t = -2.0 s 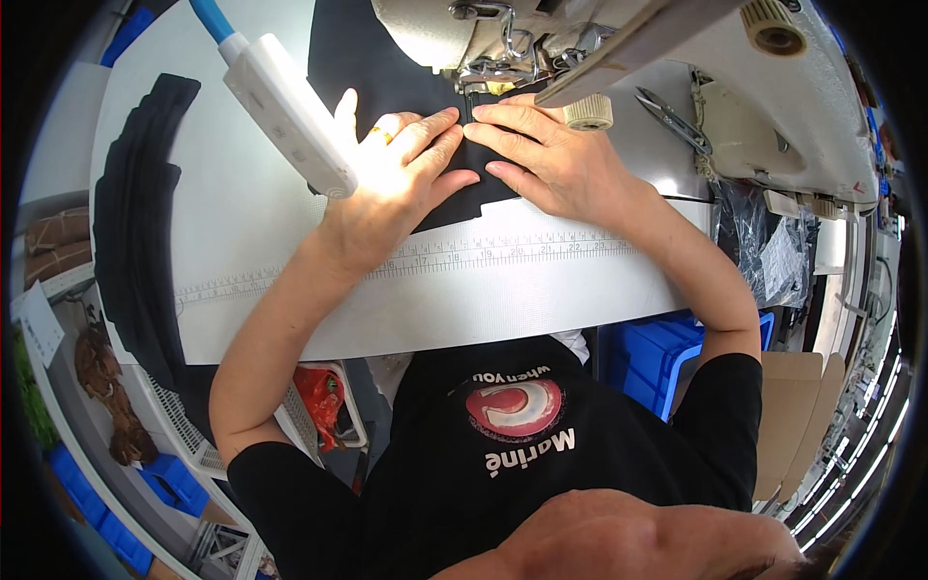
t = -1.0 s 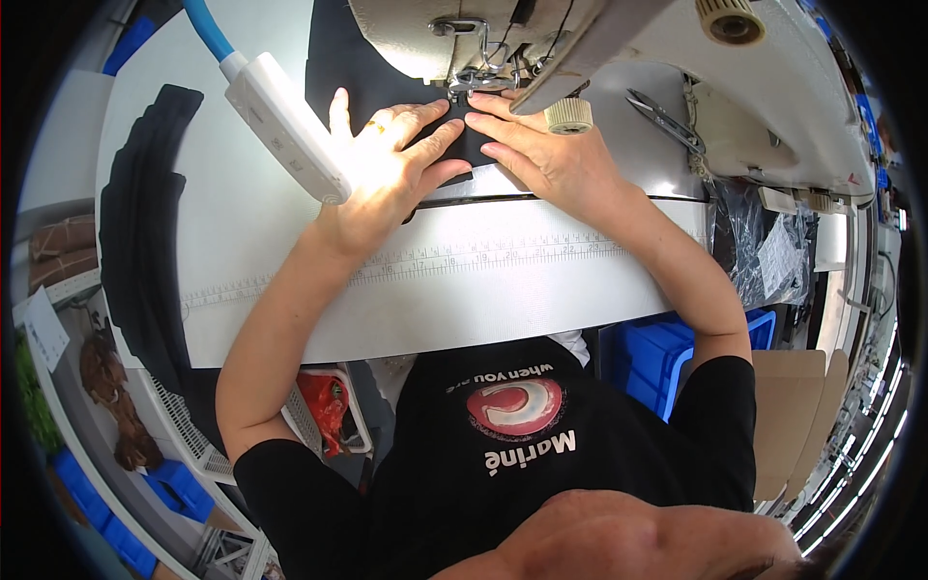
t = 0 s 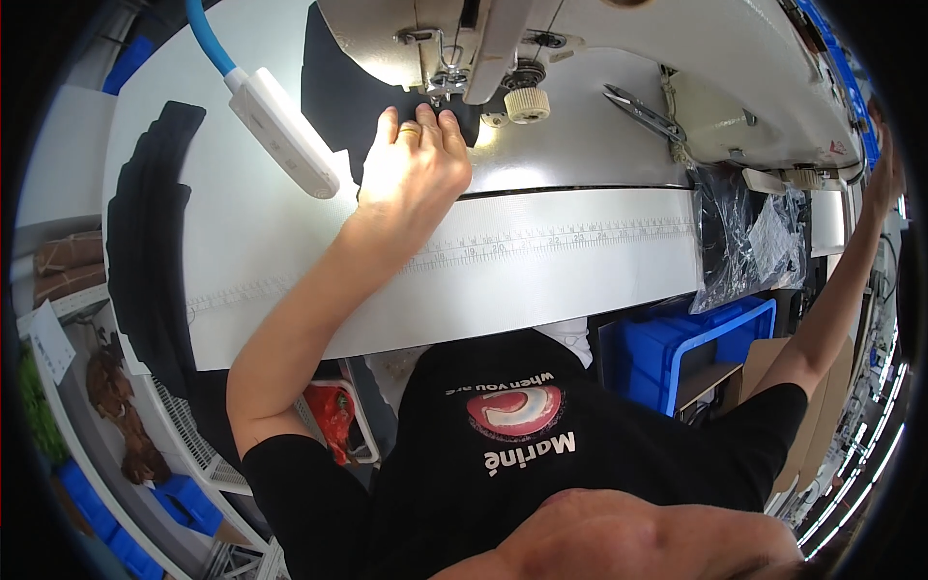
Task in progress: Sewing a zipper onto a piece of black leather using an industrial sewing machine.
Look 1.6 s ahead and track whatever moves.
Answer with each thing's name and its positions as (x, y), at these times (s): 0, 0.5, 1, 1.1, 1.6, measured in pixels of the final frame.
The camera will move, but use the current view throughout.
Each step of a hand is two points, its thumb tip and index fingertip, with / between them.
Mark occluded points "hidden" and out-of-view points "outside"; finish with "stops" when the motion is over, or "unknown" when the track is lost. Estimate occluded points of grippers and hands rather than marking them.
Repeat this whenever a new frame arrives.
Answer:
black leather panel with zipper: (370, 90) (489, 123) (528, 136) (536, 133) (520, 133)
metal thread snips: (645, 115) (645, 115) (645, 115) (645, 115) (661, 175)
left hand: (429, 152)/(436, 116) (422, 161)/(427, 121) (395, 152)/(421, 119) (404, 153)/(426, 122) (403, 148)/(424, 122)

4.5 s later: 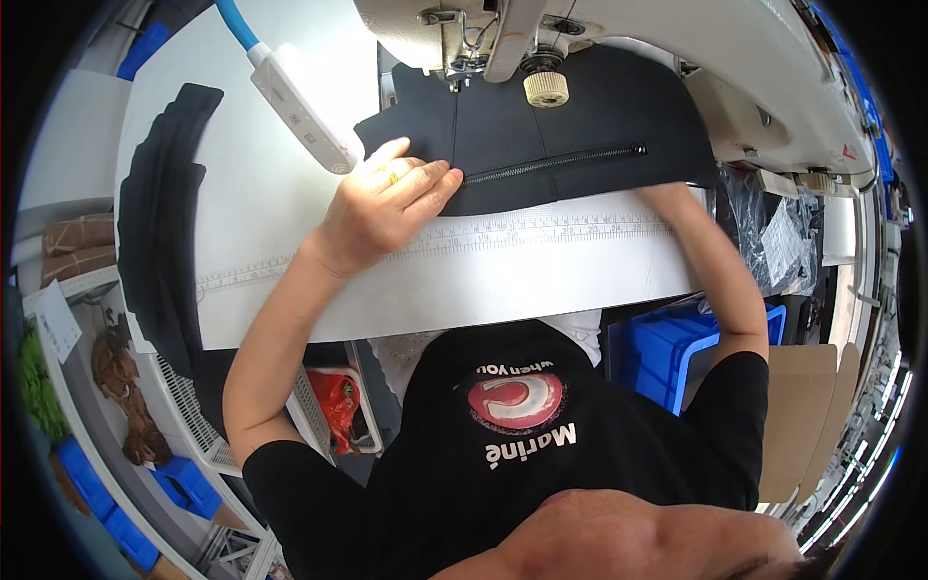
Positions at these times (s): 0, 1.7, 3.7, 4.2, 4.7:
black leather panel with zipper: (536, 138) (517, 100) (525, 84) (549, 69) (558, 74)
left hand: (432, 194)/(452, 173) (423, 132)/(438, 106) (394, 124)/(431, 107) (441, 116)/(471, 89) (453, 113)/(477, 86)
right hand: (586, 142)/(578, 125) (846, 124)/(839, 117) unknown

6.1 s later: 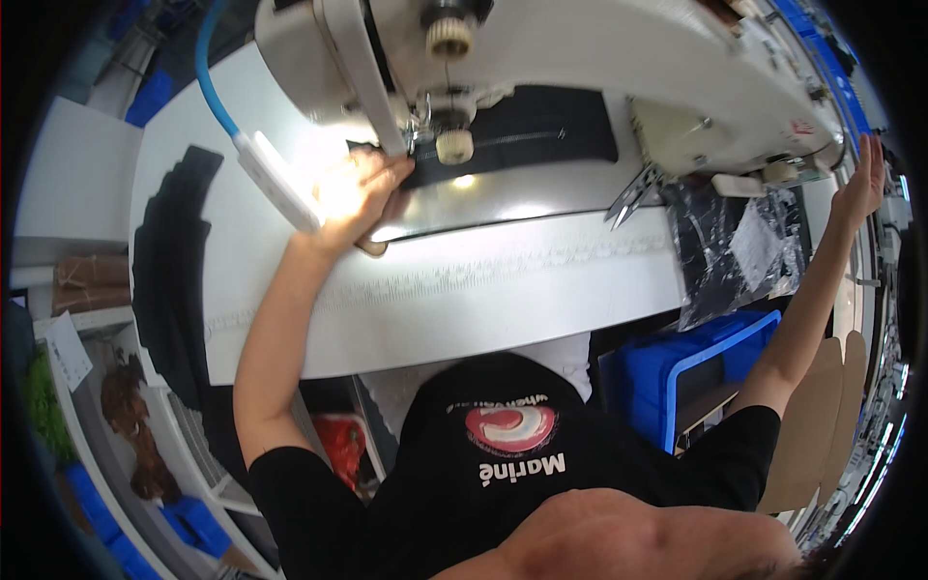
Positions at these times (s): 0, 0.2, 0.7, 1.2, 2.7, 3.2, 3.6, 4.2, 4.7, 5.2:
black leather panel with zipper: (500, 130) (512, 142) (470, 141) (469, 147) (479, 146) (479, 139) (478, 146) (482, 219) (487, 241) (491, 237)
left hand: (396, 188)/(408, 161) (399, 188)/(414, 165) (393, 181)/(402, 165) (395, 182)/(403, 170) (403, 192)/(404, 178) (392, 175)/(412, 162) (391, 168)/(414, 156) (426, 222)/(411, 183) (429, 223)/(423, 174) (404, 244)/(380, 197)
right hand: (862, 138)/(868, 132) (789, 87)/(787, 32) outside (804, 87)/(803, 44) (460, 182)/(436, 162) (456, 174)/(444, 155) (564, 147)/(537, 116) (464, 296)/(470, 276) (464, 200)/(450, 155) unknown

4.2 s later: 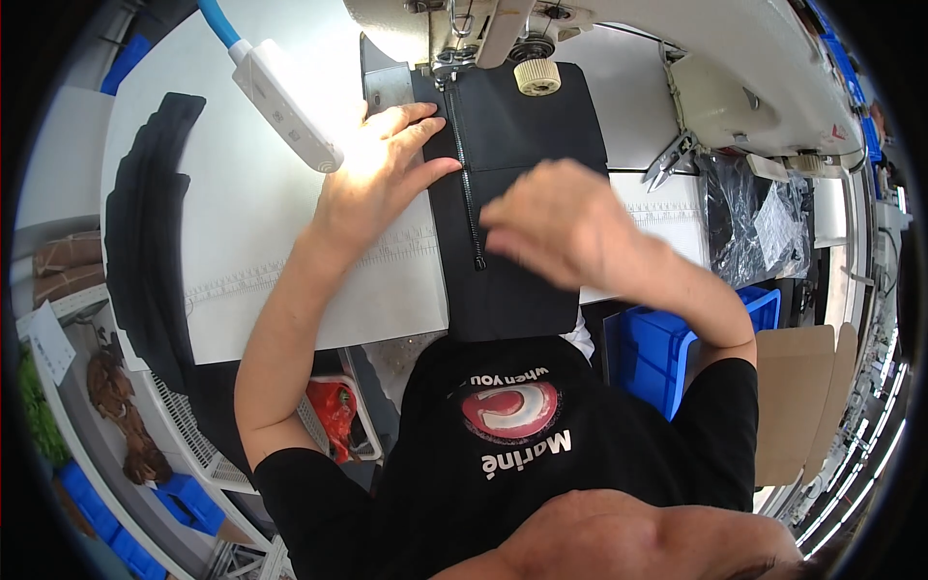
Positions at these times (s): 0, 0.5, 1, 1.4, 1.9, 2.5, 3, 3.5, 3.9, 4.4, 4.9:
black leather panel with zipper: (515, 167) (519, 191) (523, 187) (520, 187) (516, 185) (517, 184) (520, 184) (518, 186) (518, 185) (519, 188) (516, 178)
left hand: (448, 167)/(435, 121) (451, 167)/(450, 111) (418, 191)/(395, 137) (456, 180)/(449, 116) (453, 180)/(445, 115) (455, 180)/(447, 115) (455, 177)/(447, 118) (456, 176)/(446, 114) (454, 177)/(444, 114) (458, 176)/(449, 113) (452, 168)/(446, 109)
right hand: (498, 251)/(507, 229) (493, 144)/(481, 93) unknown

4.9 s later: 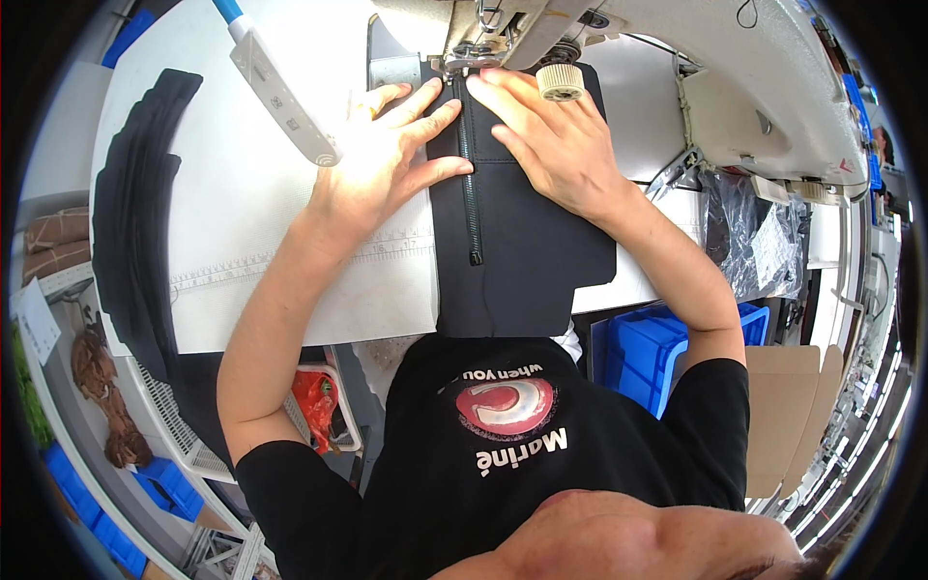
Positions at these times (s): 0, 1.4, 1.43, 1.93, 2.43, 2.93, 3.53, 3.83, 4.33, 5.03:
left hand: (453, 165)/(451, 103) (456, 306)/(483, 267) (460, 301)/(483, 263) (503, 245)/(465, 243) (453, 303)/(479, 268) (453, 310)/(478, 270) (453, 224)/(448, 199) (443, 166)/(442, 135) (440, 161)/(438, 132) (446, 168)/(449, 132)
right hand: (494, 134)/(474, 83) (556, 296)/(545, 281) (560, 282)/(553, 266) (526, 327)/(528, 264) (553, 318)/(541, 284) (490, 197)/(471, 152) (506, 284)/(468, 258) (505, 290)/(474, 262) (509, 288)/(475, 261) (510, 261)/(471, 239)

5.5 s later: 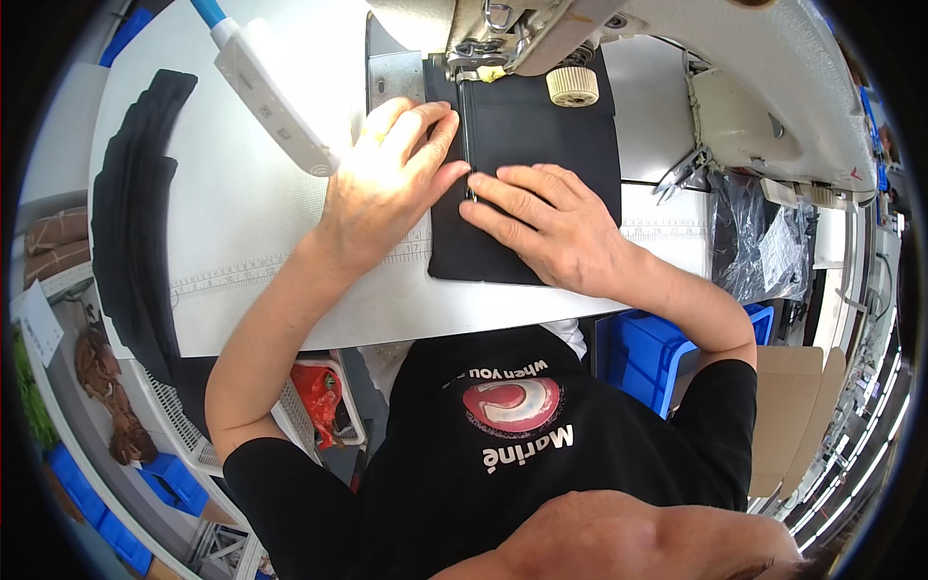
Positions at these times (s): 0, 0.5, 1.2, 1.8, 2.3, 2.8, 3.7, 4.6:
black leather panel with zipper: (522, 142) (514, 108) (547, 100) (534, 88) (522, 134) (524, 117) (556, 224) (498, 249)
left hand: (451, 168)/(449, 123) (447, 162)/(451, 115) (438, 161)/(453, 109) (427, 162)/(439, 111) (433, 191)/(453, 129) (425, 174)/(460, 112) (456, 298)/(480, 282) (365, 196)/(372, 161)
right hand: (508, 233)/(474, 205) (506, 186)/(475, 159) (492, 167)/(475, 144) (488, 152)/(470, 131) (522, 85)/(498, 63) unknown

